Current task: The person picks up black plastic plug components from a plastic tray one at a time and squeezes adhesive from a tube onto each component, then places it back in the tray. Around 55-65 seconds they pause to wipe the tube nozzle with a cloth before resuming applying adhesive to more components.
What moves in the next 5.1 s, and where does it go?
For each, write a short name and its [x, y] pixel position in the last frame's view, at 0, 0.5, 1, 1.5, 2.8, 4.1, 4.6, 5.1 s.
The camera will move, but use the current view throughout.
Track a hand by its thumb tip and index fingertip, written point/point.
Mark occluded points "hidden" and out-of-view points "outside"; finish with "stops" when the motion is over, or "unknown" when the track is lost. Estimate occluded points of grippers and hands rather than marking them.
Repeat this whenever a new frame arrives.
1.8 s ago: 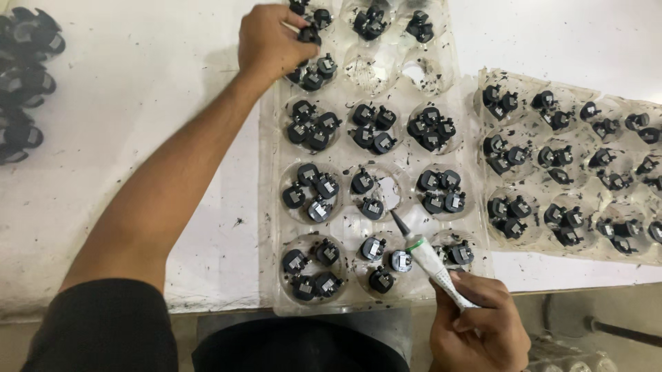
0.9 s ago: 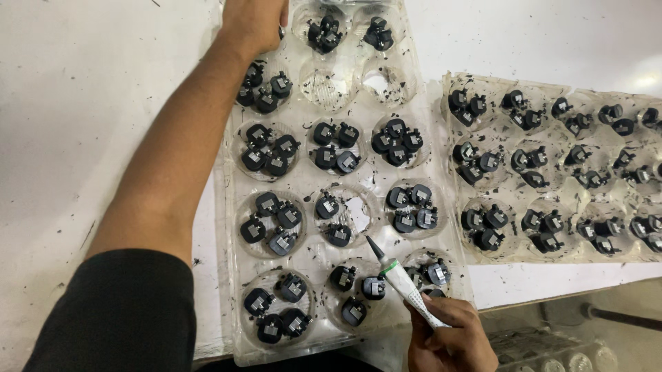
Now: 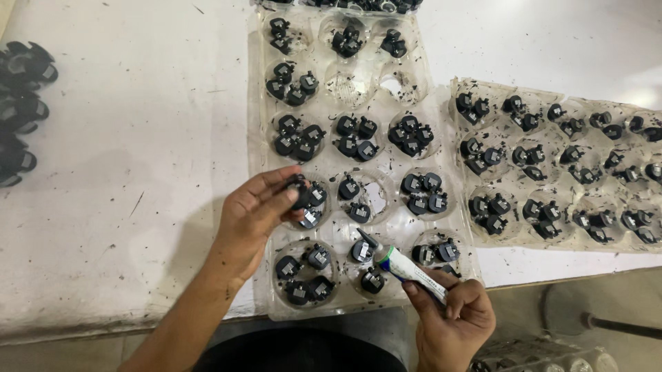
white adhesive tube with nozzle: [411, 272] [400, 298] [380, 299] [379, 301] [392, 301] [430, 293] [423, 294] [454, 294]
black plastic plug component: [298, 193] [309, 246] [308, 249] [309, 251] [326, 265] hidden hidden hidden
black plastic plug component: [338, 41] [338, 41] [338, 41] [338, 41] [338, 41] [338, 41] [341, 33] [344, 25]
left hand: [298, 198]/[300, 171] [323, 261]/[316, 224] [312, 266]/[319, 226] [316, 270]/[323, 228] [324, 273]/[337, 250] unknown
right hand: [414, 286]/[448, 307] [410, 307]/[446, 335] [393, 307]/[424, 350] [398, 313]/[424, 348] [407, 320]/[433, 352] [439, 315]/[460, 331] [434, 313]/[453, 333] [462, 302]/[479, 330]

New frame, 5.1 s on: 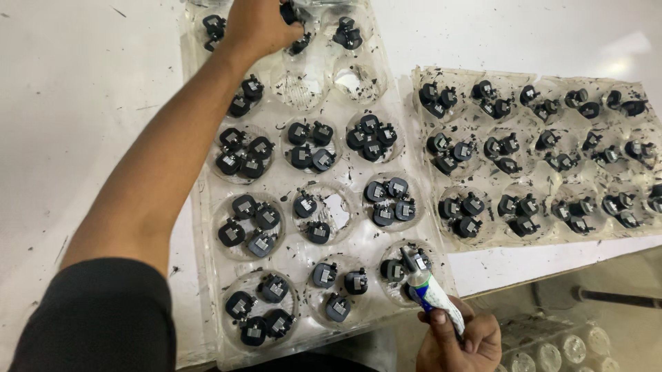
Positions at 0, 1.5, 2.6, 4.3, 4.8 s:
white adhesive tube with nozzle: [433, 298] [374, 325] [376, 311] [421, 291] [408, 287]
black plastic plug component: [291, 13] [291, 280] [306, 284] hidden [275, 37]
black plastic plug component: [298, 25] [298, 25] [298, 25] [298, 25] [310, 17]
left hand: [303, 30]/[297, 4] [311, 290]/[312, 242] [311, 286]/[323, 258] [284, 38]/[270, 18] unknown
right hand: [442, 307]/[460, 335] [389, 339]/outside [392, 326]/outside [428, 309]/[449, 324] [417, 302]/[435, 320]

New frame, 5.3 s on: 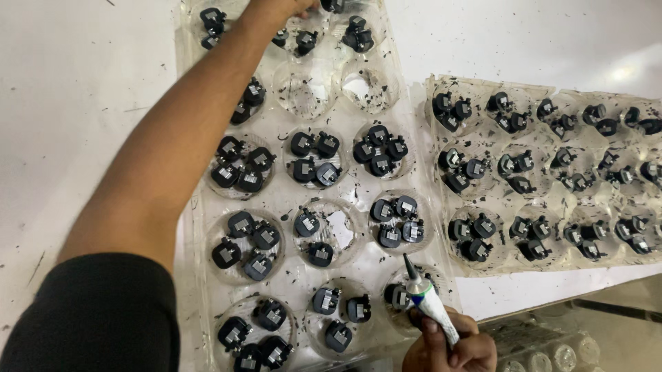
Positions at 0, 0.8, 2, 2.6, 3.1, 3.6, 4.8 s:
white adhesive tube with nozzle: [433, 308] [361, 306] [341, 339] [340, 338] [348, 344] [346, 344] [382, 322]
black plastic plug component: [332, 4] [282, 261] [277, 281] [279, 274] [294, 301] [289, 302] hidden
left hand: outside [289, 285]/[282, 235] [279, 303]/[277, 265] [286, 300]/[283, 258] [287, 320]/[299, 287] [275, 316]/[298, 289] unknown
right hand: [433, 320]/[454, 346] [367, 319]/[404, 364] [361, 347]/outside [356, 344]/outside [362, 349]/outside [359, 350]/outside [389, 333]/[405, 336]

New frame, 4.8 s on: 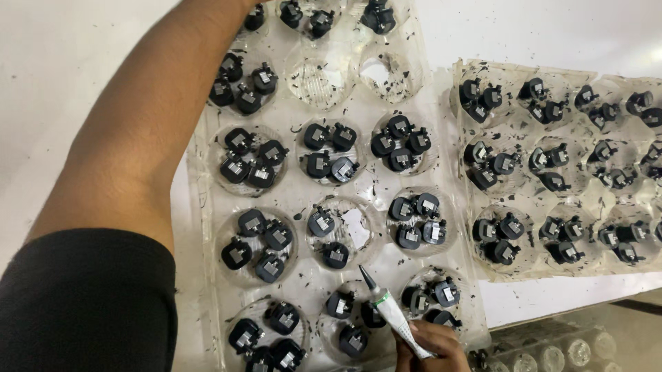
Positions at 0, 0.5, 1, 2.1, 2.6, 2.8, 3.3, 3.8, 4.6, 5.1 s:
white adhesive tube with nozzle: [396, 318] [398, 330] [398, 301] hidden hidden hidden [98, 355] [87, 334] [112, 344] outside
right hand: [403, 329]/[419, 333] [399, 336]/[420, 340] [399, 309]/[420, 322] unknown

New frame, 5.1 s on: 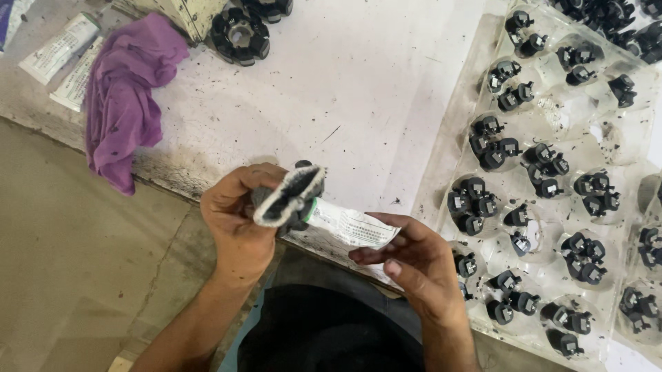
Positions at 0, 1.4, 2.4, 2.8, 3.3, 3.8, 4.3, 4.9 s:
white adhesive tube with nozzle: [350, 225] [370, 242] [345, 250] [348, 258] [351, 250] stops
gray work glove with white cuff: [289, 198] [335, 231] [319, 210] [333, 216] [325, 216] [326, 215] [335, 220] [327, 215]
left hand: [289, 201]/[283, 189] [291, 240]/[320, 223] [326, 199]/[324, 188] [336, 205]/[337, 198] [331, 207]/[330, 198] [331, 204]/[331, 198] [337, 207]/[337, 203] [324, 204]/[328, 197]
right hand: [376, 259]/[374, 217] [386, 239]/[371, 239] [366, 276]/[352, 284] [353, 290]/[346, 290] [369, 260]/[356, 280] [349, 283]/[350, 289] [349, 278]/[343, 287] [362, 274]/[353, 277]

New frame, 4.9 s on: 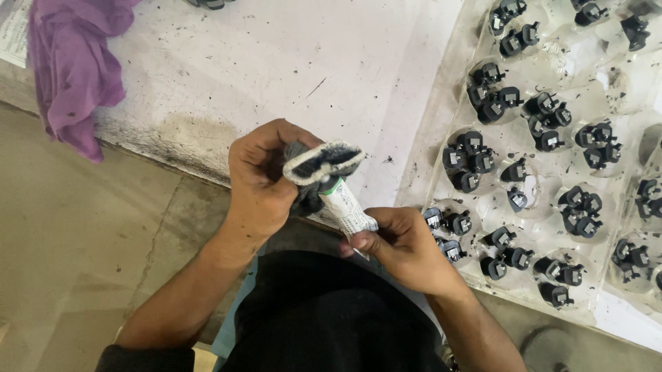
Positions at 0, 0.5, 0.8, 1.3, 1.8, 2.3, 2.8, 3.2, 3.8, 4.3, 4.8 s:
white adhesive tube with nozzle: [346, 210] [349, 210] [342, 208] [341, 208] [343, 197] [356, 204] [376, 268] [362, 196] [356, 193] [385, 165] [434, 193]
gray work glove with white cuff: [314, 174] [313, 165] [302, 147] [313, 140] [311, 131] [322, 136] [352, 192] [317, 162] [291, 185] hidden hidden
left hand: [310, 162]/[314, 154] [310, 152]/[310, 149] [296, 135]/[295, 115] [303, 128]/[312, 107] [307, 115]/[309, 95] [317, 124]/[324, 97] [351, 175]/[366, 157] [310, 145]/[313, 144] [259, 179]/[279, 174] unknown
right hand: [355, 235]/[346, 239] [366, 217]/[341, 241] [379, 290]/[388, 229] [367, 300]/[364, 274] [360, 255]/[387, 236] [371, 276]/[387, 250] [369, 346]/[357, 310] [372, 230]/[382, 180] [368, 197]/[359, 179] [404, 177]/[393, 155] [454, 207]/[436, 181]

